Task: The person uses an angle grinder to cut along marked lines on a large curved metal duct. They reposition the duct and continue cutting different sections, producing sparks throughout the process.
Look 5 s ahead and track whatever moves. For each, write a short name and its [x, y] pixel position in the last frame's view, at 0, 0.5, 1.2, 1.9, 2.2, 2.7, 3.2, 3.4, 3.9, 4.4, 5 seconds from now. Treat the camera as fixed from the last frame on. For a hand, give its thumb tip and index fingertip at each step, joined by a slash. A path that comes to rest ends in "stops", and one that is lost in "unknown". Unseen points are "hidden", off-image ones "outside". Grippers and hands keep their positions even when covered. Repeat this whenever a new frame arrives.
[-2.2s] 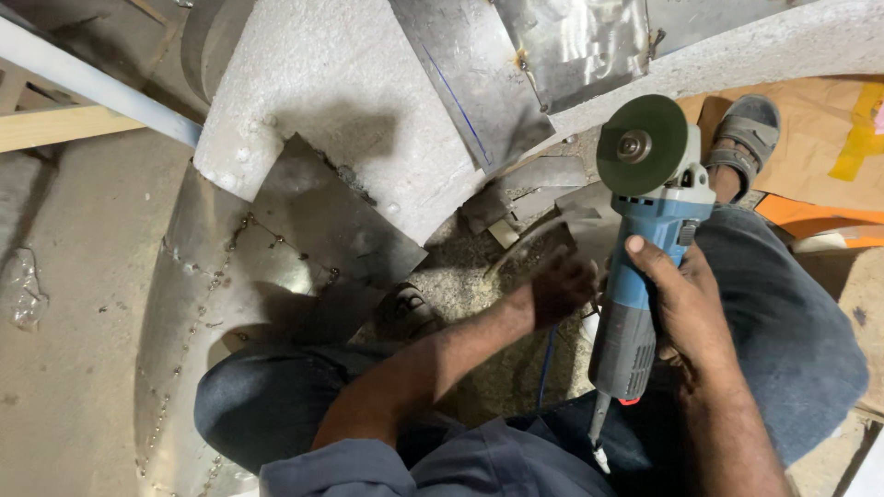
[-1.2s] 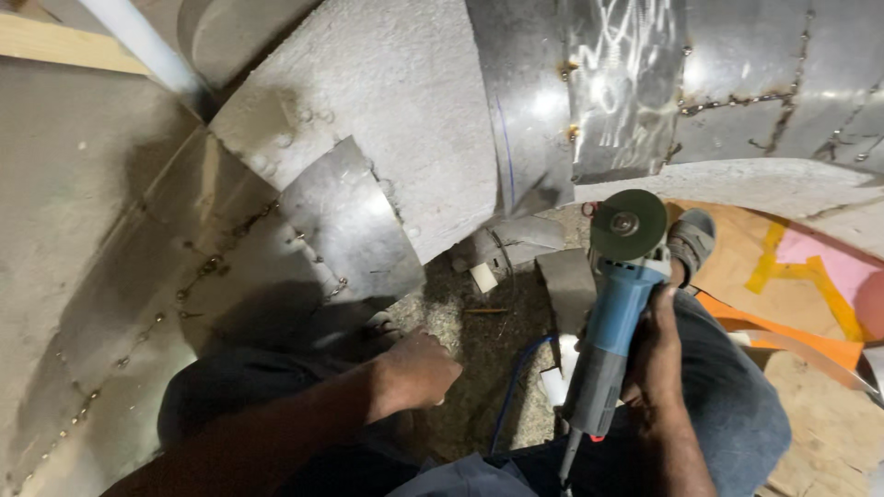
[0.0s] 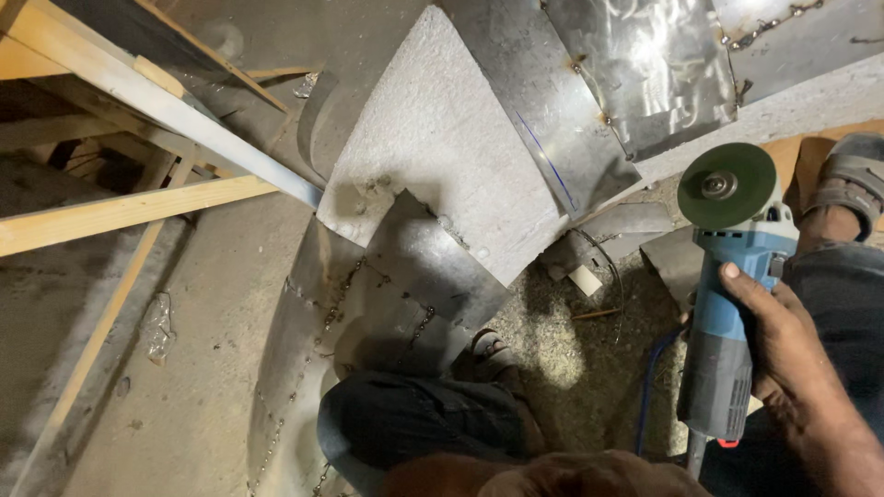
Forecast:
blue angle grinder: [729, 297] [741, 292] [787, 293] outside outside outside outside outside outside outside outside
right hand: [725, 268]/[702, 290] [744, 277]/[730, 286] [864, 260]/[765, 277] outside outside outside outside outside outside [737, 311]/[740, 276] [575, 293]/[597, 279]

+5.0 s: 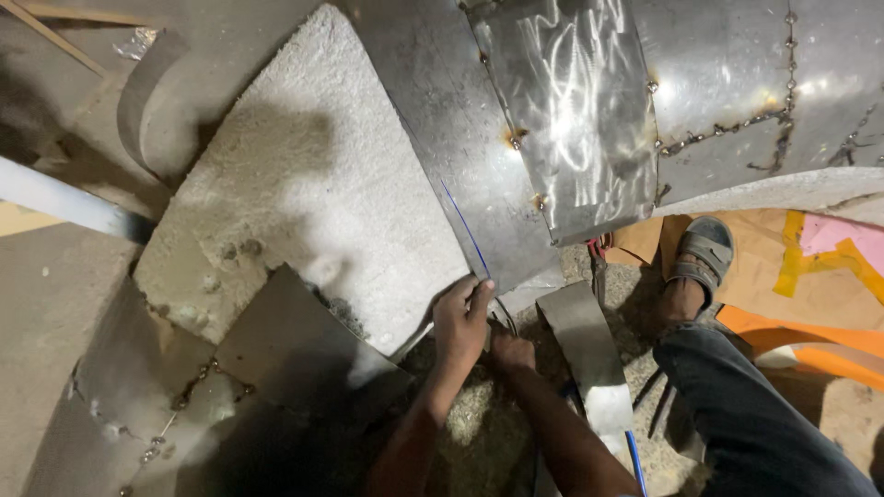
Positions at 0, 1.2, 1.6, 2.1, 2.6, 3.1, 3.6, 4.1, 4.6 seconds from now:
small pale wooden block: hidden [412, 180] [337, 177] [351, 176] [372, 128] [580, 284] stops
curved welded metal duct section: [656, 110] [656, 110] [729, 42] [696, 60] [702, 60] [702, 54] [707, 63] stops
left hand: [491, 282]/[487, 280] [403, 228]/[382, 210] [330, 204]/[301, 171] [346, 216]/[309, 174] [399, 149]/[341, 94] [463, 194]/[425, 147] [481, 167]/[460, 130] [519, 168]/[501, 127] [504, 157]/[477, 112]
right hand: [473, 358]/[494, 342] [568, 266]/[543, 265] [558, 253]/[530, 230] [553, 260]/[523, 243] [554, 264]/[521, 244] [553, 267]/[518, 258] [555, 266]/[519, 250] [553, 269]/[516, 260] [559, 267]/[518, 250]

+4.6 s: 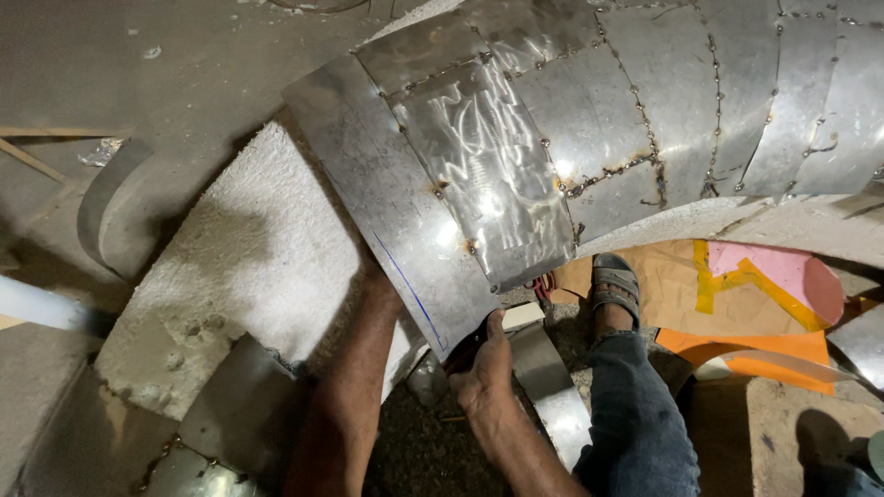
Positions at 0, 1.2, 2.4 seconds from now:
left hand: [437, 218]/[410, 183] [395, 181]/[350, 145] [310, 270]/[266, 203]

